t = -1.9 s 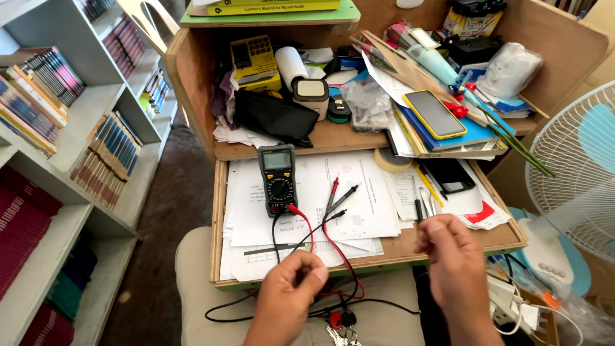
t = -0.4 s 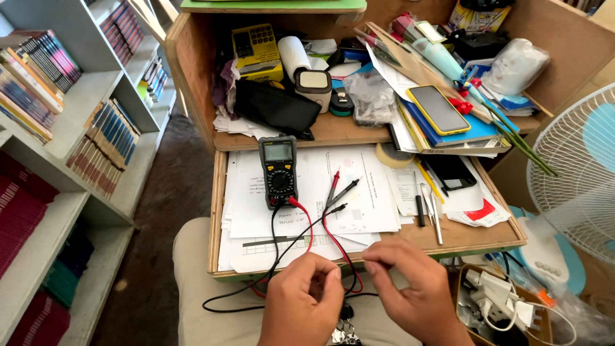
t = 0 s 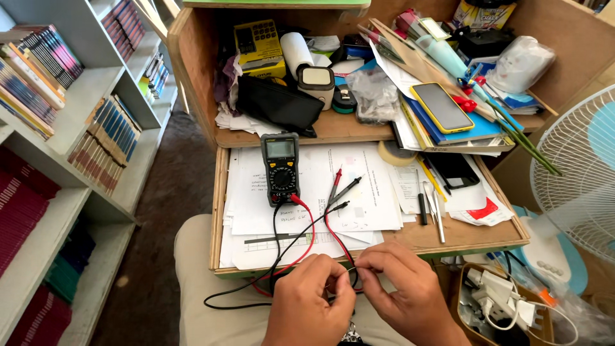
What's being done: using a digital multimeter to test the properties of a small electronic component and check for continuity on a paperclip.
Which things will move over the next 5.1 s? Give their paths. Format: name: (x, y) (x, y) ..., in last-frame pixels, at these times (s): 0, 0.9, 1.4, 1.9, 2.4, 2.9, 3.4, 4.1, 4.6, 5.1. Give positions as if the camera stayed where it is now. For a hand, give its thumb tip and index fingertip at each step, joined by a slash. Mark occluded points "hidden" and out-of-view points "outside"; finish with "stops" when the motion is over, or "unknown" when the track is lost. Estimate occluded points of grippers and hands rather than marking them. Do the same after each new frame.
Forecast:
black cable with barrel plug: (340, 206) (340, 206) (340, 206) (340, 206) (340, 206) (340, 206) (345, 204) (345, 215) (337, 217) (340, 218)
thin straightened paperclip wire: hidden (356, 270) (359, 276) (360, 272) (360, 275) hidden hidden hidden (351, 216) (352, 219)
left hand: (340, 280)/(339, 285) (345, 279)/(350, 281) (349, 283)/(353, 287) (349, 282)/(353, 283) (351, 281)/(356, 281) (372, 228)/(374, 228) (340, 211)/(340, 204) (349, 224)/(348, 206) (344, 225)/(338, 212) (347, 227)/(341, 214)
right hand: (364, 266)/(362, 265) (367, 269)/(365, 262) (371, 269)/(368, 272) (375, 271)/(371, 266) (375, 267)/(365, 268) (375, 242)/(372, 220) (375, 204)/(371, 201) (374, 223)/(376, 225) (363, 225)/(366, 229) (365, 226)/(367, 230)

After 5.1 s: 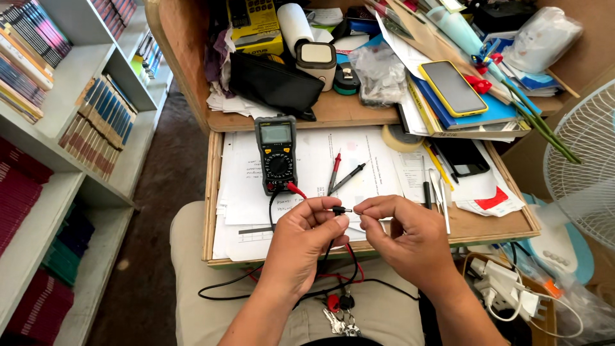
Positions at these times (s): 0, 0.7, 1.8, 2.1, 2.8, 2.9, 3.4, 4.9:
black cable with barrel plug: (338, 210) (336, 213) (335, 212) (331, 209) (330, 196) (328, 196) (303, 193) hidden
thin straightened paperclip wire: (351, 210) (350, 213) (346, 214) (348, 209) (347, 196) (346, 196) (318, 189) hidden
left hand: (346, 219)/(340, 205) (345, 221)/(339, 208) (342, 219)/(338, 208) (339, 216)/(335, 205) (334, 204)/(329, 188) (329, 208)/(326, 189) (301, 212)/(295, 185) (276, 199)/(260, 164)
right hand: (365, 219)/(367, 223) (362, 216)/(360, 216) (354, 217)/(348, 212) (355, 211)/(354, 214) (356, 233)/(355, 187) (360, 233)/(358, 192) (359, 193)/(347, 188) (273, 164)/(291, 176)

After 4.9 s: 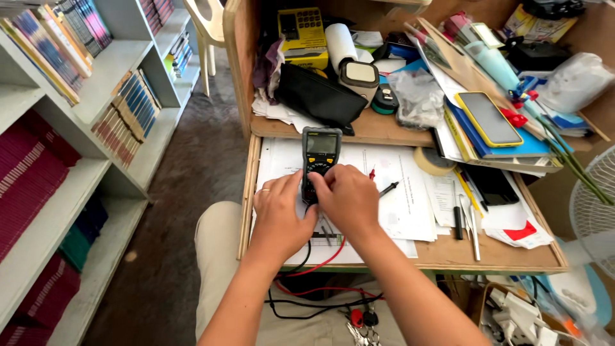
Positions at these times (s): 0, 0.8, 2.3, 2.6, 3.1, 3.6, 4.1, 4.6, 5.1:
red multimeter probe: (372, 175) hidden (370, 177) (375, 182) (317, 252) (282, 264) (317, 253) (368, 231) (363, 229)
black multimeter probe: (386, 190) (386, 190) hidden (387, 193) (327, 253) (344, 258) (316, 290) (286, 273) (266, 267)
left hand: (314, 208)/(302, 173) (311, 190)/(301, 167) (296, 240)/(299, 234) (281, 253)/(284, 246) (320, 262)/(324, 252) (281, 250)/(284, 248) (307, 261)/(313, 253) (283, 247)/(294, 245) (271, 222)/(271, 200)
right hand: (314, 174)/(329, 188) (339, 177)/(336, 181) (360, 186)/(378, 184) (378, 193)/(381, 192) (326, 276)/(329, 271) (342, 264)/(345, 235) (320, 276)/(317, 264) (366, 239)/(366, 227) (365, 236)/(359, 225)

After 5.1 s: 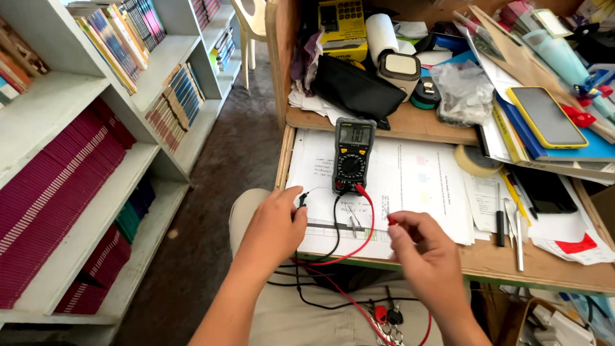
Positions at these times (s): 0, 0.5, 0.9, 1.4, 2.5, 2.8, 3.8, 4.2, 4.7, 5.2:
red multimeter probe: (393, 224) (374, 231) (361, 225) (361, 223) (359, 220) (360, 220) (342, 224) (337, 229) (335, 237) (328, 245)
black cable with barrel plug: (302, 199) (301, 201) (299, 206) (300, 209) (300, 209) (297, 209) (320, 208) (324, 213) stops
thin straightened paperclip wire: (317, 187) (318, 190) (317, 192) (319, 193) (317, 193) (315, 193) (317, 190) (319, 192) (326, 201) (322, 203)
left hand: (301, 210)/(302, 190) (303, 206)/(307, 197) (303, 208)/(308, 197) (305, 209)/(308, 198) (305, 208)/(307, 197) (301, 207)/(304, 194) (318, 214)/(322, 205) (326, 218)/(326, 210) (328, 224)/(324, 213) (324, 221)/(321, 213)
right hand: (394, 231)/(389, 221) (374, 232)/(367, 224) (357, 227)/(352, 213) (358, 224)/(350, 214) (358, 224)/(351, 211) (361, 226)/(352, 211) (346, 227)/(340, 212) (344, 228)/(337, 216) (337, 228)/(329, 219) (330, 235)/(323, 224)

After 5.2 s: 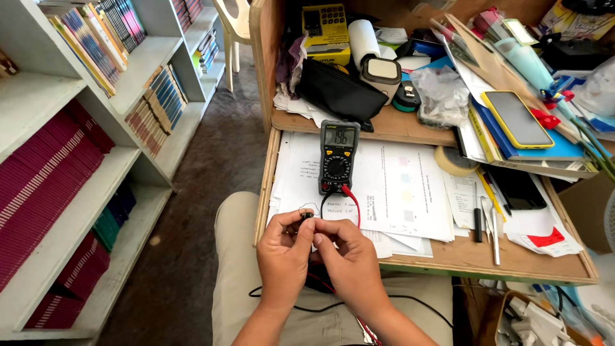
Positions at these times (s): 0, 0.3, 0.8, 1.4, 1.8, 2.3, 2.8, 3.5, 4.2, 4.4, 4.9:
red multimeter probe: (314, 246) (312, 248) (315, 248) (315, 260) (312, 258) (310, 260) (278, 260) stops
black cable with barrel plug: (307, 216) (308, 215) (309, 214) (306, 215) (307, 215) (304, 216) (269, 212) (271, 217) stops
thin straightened paperclip wire: (308, 204) (305, 200) (307, 199) (299, 203) (300, 208) (286, 230) (254, 223) stops
left hand: (310, 222)/(307, 214) (311, 222)/(309, 214) (312, 221)/(309, 214) (307, 219)/(307, 215) (308, 219)/(306, 215) (307, 222)/(306, 219) (271, 220)/(268, 218) (272, 223)/(269, 224) (272, 224)/(265, 226) (269, 223)/(261, 225) (272, 223)/(266, 223)
right hand: (316, 236)/(309, 225) (317, 236)/(316, 218) (319, 233)/(314, 218) (313, 238)/(311, 224) (313, 241)/(317, 223) (336, 240)/(335, 224) (393, 241)/(388, 231) (410, 267)/(402, 259) (470, 320)/(463, 320) (483, 318)/(449, 291) (447, 328)/(440, 319)

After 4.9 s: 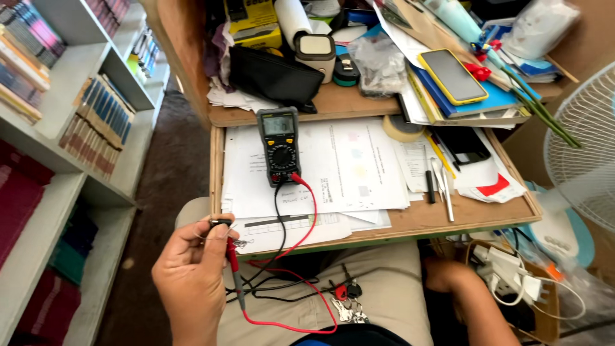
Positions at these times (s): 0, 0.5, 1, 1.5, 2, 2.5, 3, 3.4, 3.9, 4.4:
black cable with barrel plug: (220, 223) (223, 222) (226, 222) (227, 222) (229, 222) (230, 223) (232, 222) (231, 221) (234, 222) (237, 220)
thin straightened paperclip wire: (200, 235) (204, 235) (207, 236) (210, 235) (212, 235) (211, 236) (213, 234) stops
left hand: (221, 229)/(214, 230) (224, 227)/(222, 227) (227, 228)/(223, 229) (228, 227)/(226, 225) (229, 228)/(226, 228) (230, 228)/(227, 226) (233, 227)/(230, 227) stops
right hand: (426, 287)/(420, 280) (428, 265)/(421, 258) (375, 279)/(361, 274) (362, 298)/(357, 265) (357, 268)/(353, 261) (408, 273)/(366, 242) (450, 273)/(432, 258) (434, 270)/(432, 263) (392, 272)/(396, 275) (397, 282)/(396, 285)

